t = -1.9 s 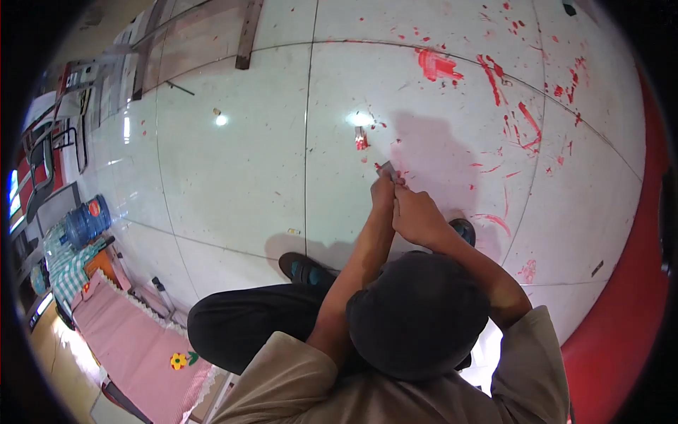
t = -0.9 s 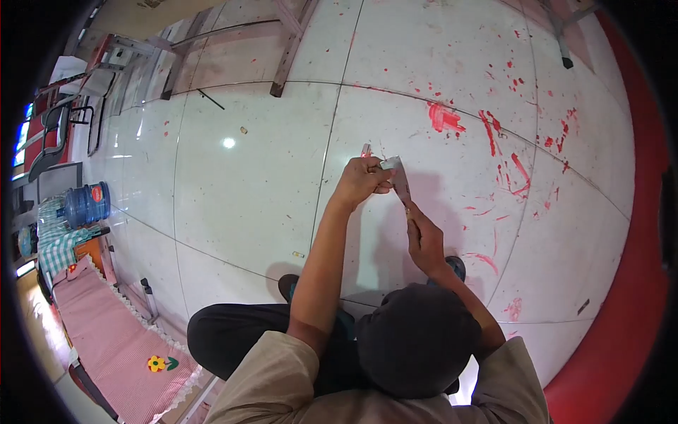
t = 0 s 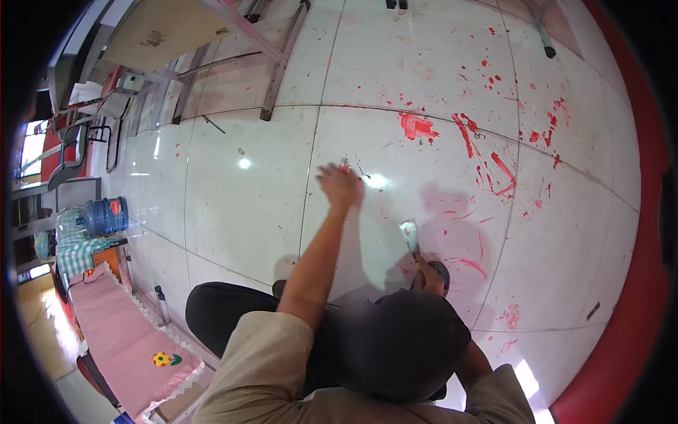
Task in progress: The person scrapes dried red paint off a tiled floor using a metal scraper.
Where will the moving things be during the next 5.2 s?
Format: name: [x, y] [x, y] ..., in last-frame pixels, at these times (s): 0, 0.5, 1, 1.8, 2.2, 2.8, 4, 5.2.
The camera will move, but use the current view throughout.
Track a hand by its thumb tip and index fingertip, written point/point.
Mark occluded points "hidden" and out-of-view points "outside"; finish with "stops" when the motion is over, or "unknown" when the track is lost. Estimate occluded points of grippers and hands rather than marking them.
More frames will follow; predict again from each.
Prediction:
metal paint scraper: [411, 241] [421, 236] [395, 232] [312, 265] [330, 259] [395, 246] [522, 304] [520, 304]
red-stained strip of debris: [413, 135] [450, 139] stops
left hand: [348, 173]/[332, 166] [336, 190]/[311, 187] [274, 198]/[275, 172] [246, 282]/[240, 277] [305, 243]/[284, 237] [318, 207]/[298, 191] [329, 185]/[304, 184] [295, 176]/[271, 179]
right hand: [421, 272]/[421, 257] [426, 267]/[428, 251] [410, 256]/[408, 246] [319, 263]/[319, 259] [343, 261]/[344, 257] [410, 265]/[409, 257] [507, 312]/[513, 316] [504, 316]/[512, 317]

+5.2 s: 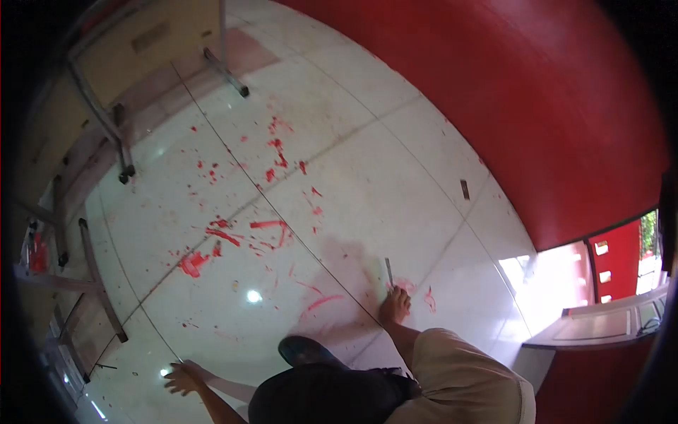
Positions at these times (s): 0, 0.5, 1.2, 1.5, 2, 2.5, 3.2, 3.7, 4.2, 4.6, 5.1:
metal paint scraper: [390, 275] [388, 274] [375, 267] [340, 272] [352, 272] [419, 280] [412, 316] [398, 309] [400, 317] [397, 295] [389, 305]
left hand: [171, 363]/[163, 378] [183, 358]/[172, 370] [178, 347]/[158, 351] [248, 343]/[232, 327] [266, 334]/[250, 315] [264, 322]/[262, 298] [209, 314]/[208, 303] [232, 316]/[230, 305] [202, 306]/[200, 299] [205, 322]/[210, 314] [197, 319]/[200, 314]
right hand: [390, 295]/[397, 288] [388, 294]/[396, 286] [377, 286]/[382, 279] [348, 291]/[349, 284] [362, 292]/[363, 285] [423, 300]/[424, 290] [419, 332]/[417, 324] [404, 326]/[401, 313] [407, 331]/[403, 318] [401, 313]/[400, 296] [394, 318]/[393, 306]

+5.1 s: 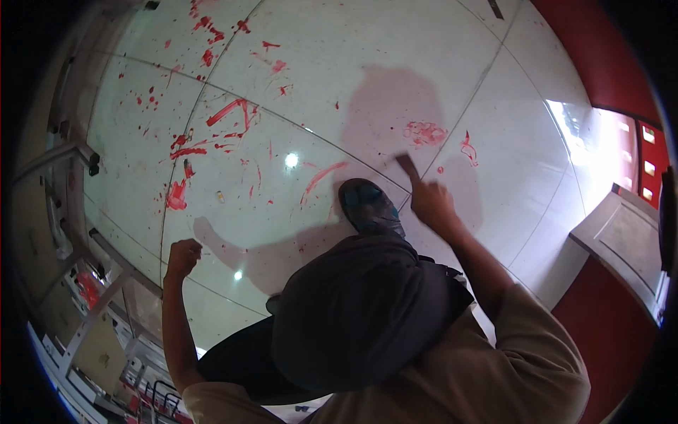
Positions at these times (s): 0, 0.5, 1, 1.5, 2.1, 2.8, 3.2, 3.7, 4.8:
metal paint scraper: [409, 170] [387, 156] [407, 172] [396, 130] [412, 135] [432, 153] [438, 162] [434, 132] [410, 169]
left hand: [198, 255]/[199, 248] [203, 258]/[203, 243] [203, 263]/[204, 243] [202, 260]/[205, 242] [201, 253]/[207, 239] [211, 267]/[210, 244] [213, 265]/[210, 242] [208, 269]/[205, 253] [212, 250]/[211, 232]
right hand: [417, 189]/[414, 171] [403, 185]/[398, 165] [421, 194]/[413, 174] [407, 156]/[405, 136] [421, 161]/[416, 140] [441, 174]/[434, 153] [449, 169]/[441, 144] [440, 158]/[433, 128] [420, 189]/[412, 159]

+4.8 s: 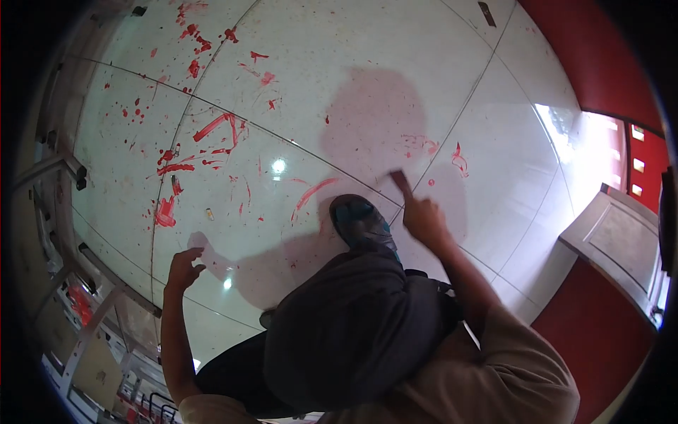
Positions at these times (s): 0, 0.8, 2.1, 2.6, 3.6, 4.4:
metal paint scraper: [402, 184] [421, 166] [456, 157] [453, 190] [457, 146] [466, 201]
left hand: [204, 269]/[202, 250] [204, 268]/[199, 247] [206, 279]/[202, 260] [205, 265]/[201, 243] [249, 120]/[238, 122] [462, 187]/[469, 200]
right hand: [412, 205]/[404, 175] [430, 189]/[423, 160] [460, 183]/[457, 160] [461, 204]/[456, 182] [464, 162]/[464, 161] [477, 221]/[473, 212]

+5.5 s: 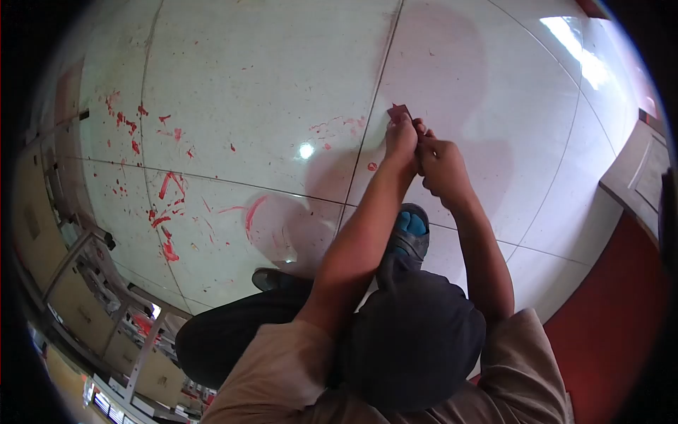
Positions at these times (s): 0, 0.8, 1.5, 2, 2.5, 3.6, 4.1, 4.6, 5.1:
metal paint scraper: [405, 121] [413, 142] [399, 138] [404, 134] [412, 151] [429, 151] [428, 143] [425, 152] [425, 157]
left hand: [400, 115]/[414, 121] [405, 126]/[421, 142] [391, 125]/[409, 138] [404, 120]/[413, 132] [410, 135]/[422, 151] [428, 140]/[434, 153] [429, 132]/[435, 145] [421, 140]/[430, 155] [424, 145]/[432, 161]
right hand: [424, 146]/[416, 161] [428, 151]/[424, 168] [416, 154]/[416, 164] [421, 154]/[415, 161] [426, 180]/[421, 181] [444, 179]/[440, 178] [442, 176]/[437, 178] [437, 180]/[433, 181] [439, 185]/[433, 183]

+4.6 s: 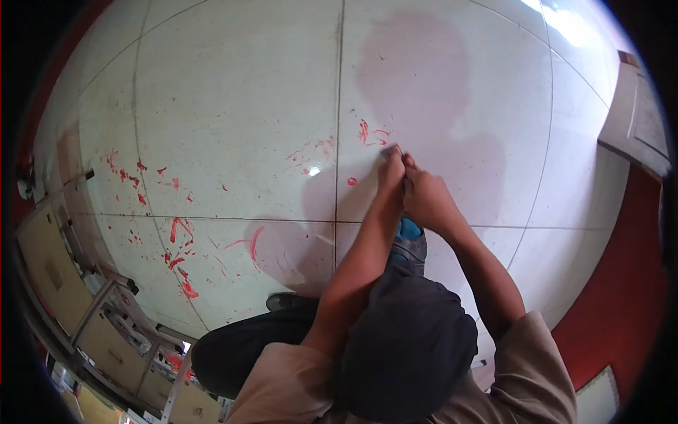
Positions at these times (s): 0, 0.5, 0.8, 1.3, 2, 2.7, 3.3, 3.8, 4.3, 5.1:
metal paint scraper: [395, 156] [396, 162] [406, 161] [402, 160] [388, 148] [393, 162] [371, 144] [369, 126] [375, 134] [369, 133]
left hand: [393, 145]/[404, 157] [396, 149]/[407, 163] [407, 151]/[416, 164] [402, 151]/[410, 163] [389, 140]/[397, 152] [395, 147]/[402, 159] [369, 132]/[378, 141] [373, 117]/[379, 125] [375, 116]/[385, 126] [375, 126]/[382, 135]
right hand: [408, 181]/[407, 183] [411, 186]/[407, 185] [424, 188]/[420, 173] [419, 186]/[414, 184] [403, 173]/[400, 176] [404, 177]/[400, 172] [378, 172]/[380, 166] [381, 149]/[381, 152] [386, 155]/[386, 153] [384, 155]/[381, 141]

